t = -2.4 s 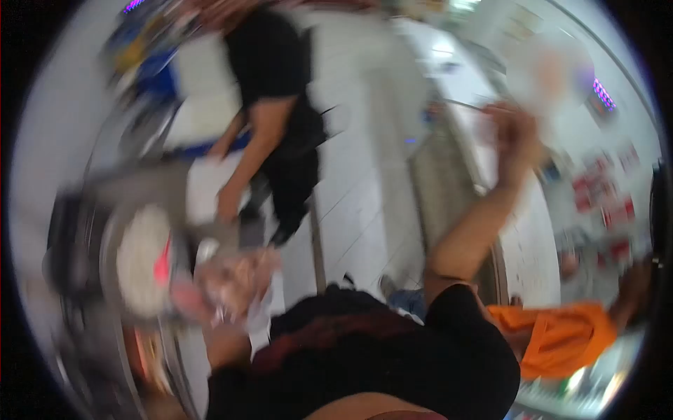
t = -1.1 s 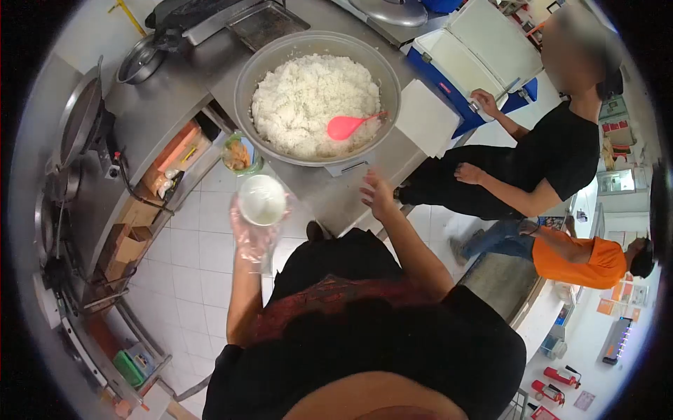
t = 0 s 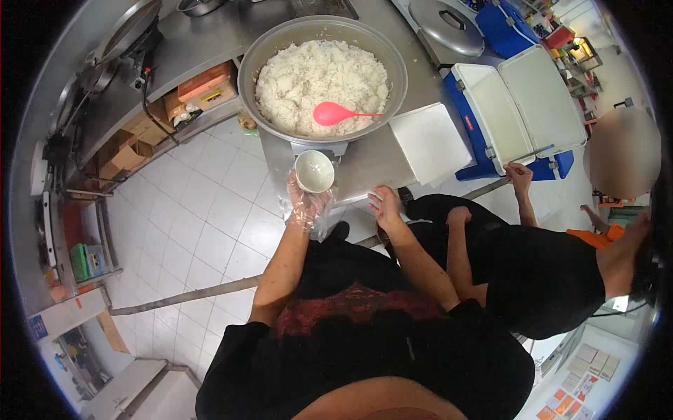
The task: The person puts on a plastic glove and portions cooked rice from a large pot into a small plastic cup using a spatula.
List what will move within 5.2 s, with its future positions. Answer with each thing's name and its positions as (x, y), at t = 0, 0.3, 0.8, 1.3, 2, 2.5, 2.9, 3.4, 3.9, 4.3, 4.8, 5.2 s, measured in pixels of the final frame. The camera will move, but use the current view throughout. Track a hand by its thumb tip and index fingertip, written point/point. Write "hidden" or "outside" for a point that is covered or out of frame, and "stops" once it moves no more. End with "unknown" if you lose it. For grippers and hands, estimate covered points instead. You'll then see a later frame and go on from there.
small white cup: (313, 171) (316, 175) (218, 170) (214, 99) (206, 71) (267, 41) (315, 50) (297, 46) (309, 52) (306, 53) (315, 46) (296, 47)
pink rice spatula: (334, 113) (334, 113) (336, 111) (320, 54) (328, 79) (337, 64) (326, 37) (305, 40) (325, 50) (324, 52) (334, 43) (355, 88)
left hand: (290, 171)/(315, 159) (289, 170)/(318, 163) (198, 178)/(214, 165) (205, 89)/(207, 96) (197, 60)/(206, 65) (263, 25)/(269, 34) (306, 31)/(324, 42) (284, 29)/(306, 36) (297, 29)/(321, 43) (297, 28)/(318, 39) (299, 26)/(322, 36) (283, 32)/(304, 34)
right hand: (380, 188)/(377, 186) (402, 107)/(403, 105) (368, 102)/(369, 101) (332, 59)/(334, 49) (331, 82)/(336, 88) (337, 60)/(342, 63) (337, 28)/(345, 30) (325, 45)/(326, 36) (337, 57)/(331, 64) (338, 60)/(334, 66) (356, 56)/(354, 63) (373, 89)/(372, 92)

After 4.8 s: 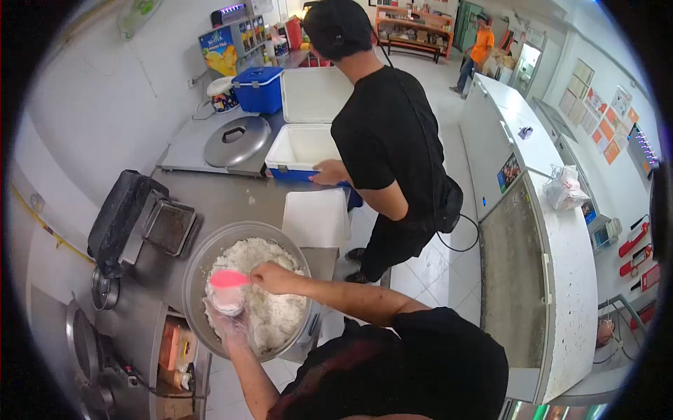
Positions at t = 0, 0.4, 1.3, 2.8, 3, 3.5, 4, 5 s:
small white cup: (227, 297) (221, 311) (290, 216) (210, 334) (201, 379) (239, 382) (238, 383) (214, 310)
pink rice spatula: (229, 279) (270, 283) (284, 297) (284, 297) (284, 297) (246, 306) (243, 302) (219, 291)
left hand: (206, 300)/(221, 286) (205, 313)/(214, 298) (225, 221)/(189, 197) (188, 341)/(204, 320) (184, 391)/(194, 370) (225, 390)/(233, 376) (225, 392)/(230, 381) (194, 318)/(206, 305)
right hand: (253, 281)/(256, 284) (280, 280)/(282, 279) (305, 204)/(283, 211) (244, 294)/(230, 266) (262, 265)/(262, 256) (253, 297)/(252, 290) (251, 298)/(252, 292) (221, 298)/(228, 293)

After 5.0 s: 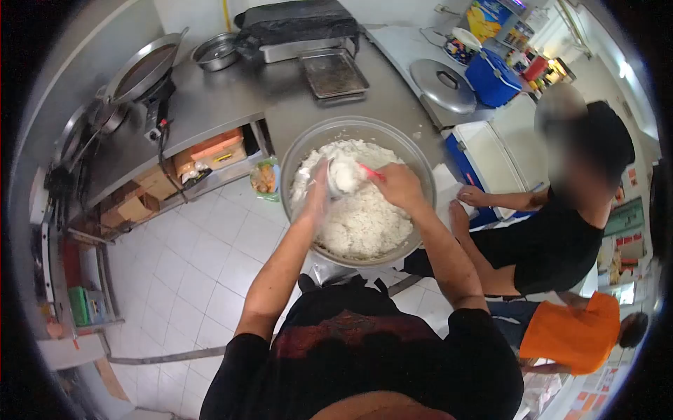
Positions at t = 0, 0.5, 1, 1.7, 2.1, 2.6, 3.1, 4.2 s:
small white cup: (341, 176) (367, 181) (364, 194) (357, 194) (342, 188) (445, 201) (460, 192) (271, 256)
pink rice spatula: (367, 171) (380, 179) (365, 184) (383, 175) (384, 215) (385, 218) (385, 218) (378, 217)
left hand: (318, 162)/(334, 164) (347, 166)/(369, 163) (355, 179)/(368, 179) (340, 181)/(356, 174) (331, 177)/(348, 172) (421, 188)/(409, 163) (365, 252)/(348, 221) (245, 256)/(264, 242)
right hand: (372, 181)/(378, 184) (393, 200)/(389, 204) (388, 201)/(385, 206) (399, 195)/(395, 200) (409, 221)/(408, 216) (461, 202)/(446, 186) (455, 195)/(465, 186) (405, 225)/(409, 222)

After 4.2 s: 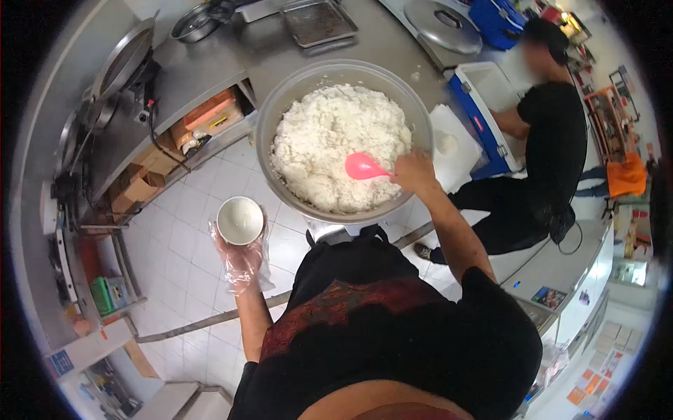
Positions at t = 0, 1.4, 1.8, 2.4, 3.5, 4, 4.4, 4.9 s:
small white cup: (240, 220) (231, 196) (321, 132) (323, 136) (327, 145) (334, 149) (401, 147) (440, 194)
pink rice spatula: (365, 167) (328, 142) (326, 122) (336, 134) (348, 136) (376, 172) stops
left hand: (212, 224)/(233, 207) (207, 198)/(224, 183) (295, 119)/(320, 116) (302, 122)/(326, 119) (299, 131)/(331, 129) (312, 147)/(336, 135) (268, 164)/(321, 122) (271, 196)/(282, 205)
right hand: (396, 175)/(402, 171) (330, 142)/(334, 144) (345, 134)/(352, 130) (357, 149)/(358, 154) (372, 155)/(366, 166) (358, 167)/(360, 142) (421, 144)/(391, 137) (459, 187)/(433, 179)

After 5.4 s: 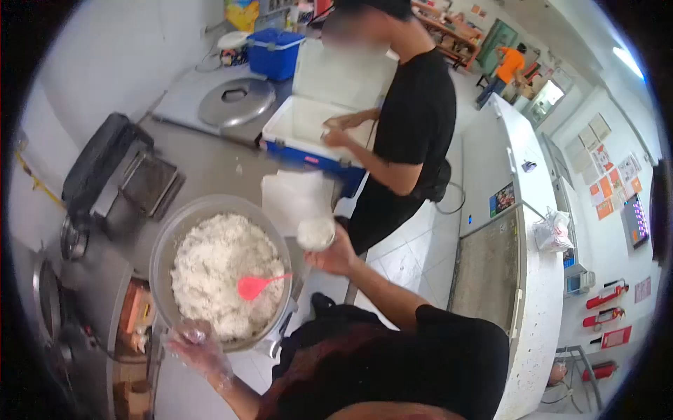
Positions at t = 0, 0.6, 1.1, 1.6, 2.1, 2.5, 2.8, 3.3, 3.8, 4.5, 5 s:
small white cup: (317, 233) (296, 199) (255, 243) (185, 363) (178, 389) (186, 366) (188, 378) (191, 391) (187, 285) (198, 291) (188, 296)
pink rice spatula: (252, 287) (252, 287) (252, 287) (250, 288) (253, 282) (175, 252) (200, 281) (211, 267) (190, 269) (201, 279) (215, 265)
left hand: (158, 338)/(180, 336) (187, 342)/(206, 351) (213, 300)/(238, 280) (169, 376)/(180, 356) (164, 398)/(173, 381) (176, 379)/(182, 362) (179, 392)/(183, 374) (183, 405)/(185, 389) (167, 291)/(177, 276) (179, 296)/(191, 281) (168, 301)/(181, 284)
right hand: (332, 222)/(308, 227) (289, 211)/(293, 193) (263, 270)/(260, 220) (271, 278)/(275, 270) (268, 279)/(267, 272) (188, 256)/(181, 249) (209, 277)/(207, 274) (210, 273)/(216, 266) (201, 275)/(200, 268) (216, 282)/(219, 290) (230, 268)/(235, 272)

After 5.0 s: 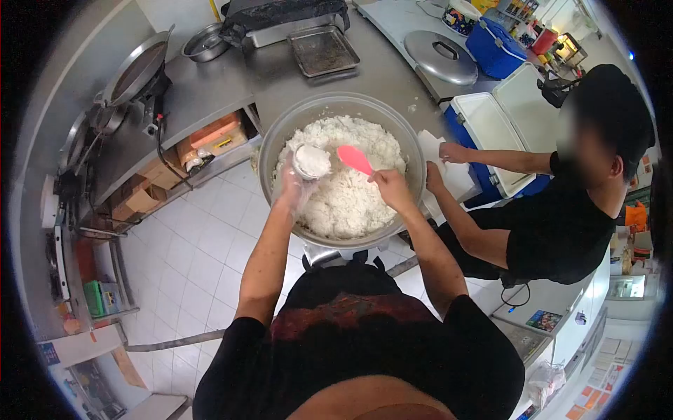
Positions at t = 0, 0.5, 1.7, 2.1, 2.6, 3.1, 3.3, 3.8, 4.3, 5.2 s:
small white cup: (311, 162) (317, 175) (455, 148) (300, 211) (233, 235) (263, 238) (274, 238) (262, 226) (328, 179) (332, 183)
pink rice spatula: (354, 160) (332, 167) (362, 176) (362, 176) (358, 182) (319, 190) (321, 211) (322, 215) (337, 165) (336, 173)
left hand: (289, 150)/(313, 147) (289, 164)/(318, 157) (299, 202)/(290, 193) (274, 195)/(302, 187) (209, 236)/(232, 224) (240, 228)/(263, 227) (253, 227)/(275, 227) (241, 220)/(258, 216) (307, 165)/(332, 166) (307, 161)/(329, 164)
right hand: (374, 173)/(371, 179) (357, 185)/(352, 197) (447, 148)/(465, 140) (354, 213)/(357, 173) (380, 204)/(383, 198) (337, 199)/(337, 192) (344, 212)/(344, 206) (322, 216)/(335, 220) (350, 167)/(361, 162) (359, 192)/(356, 200)

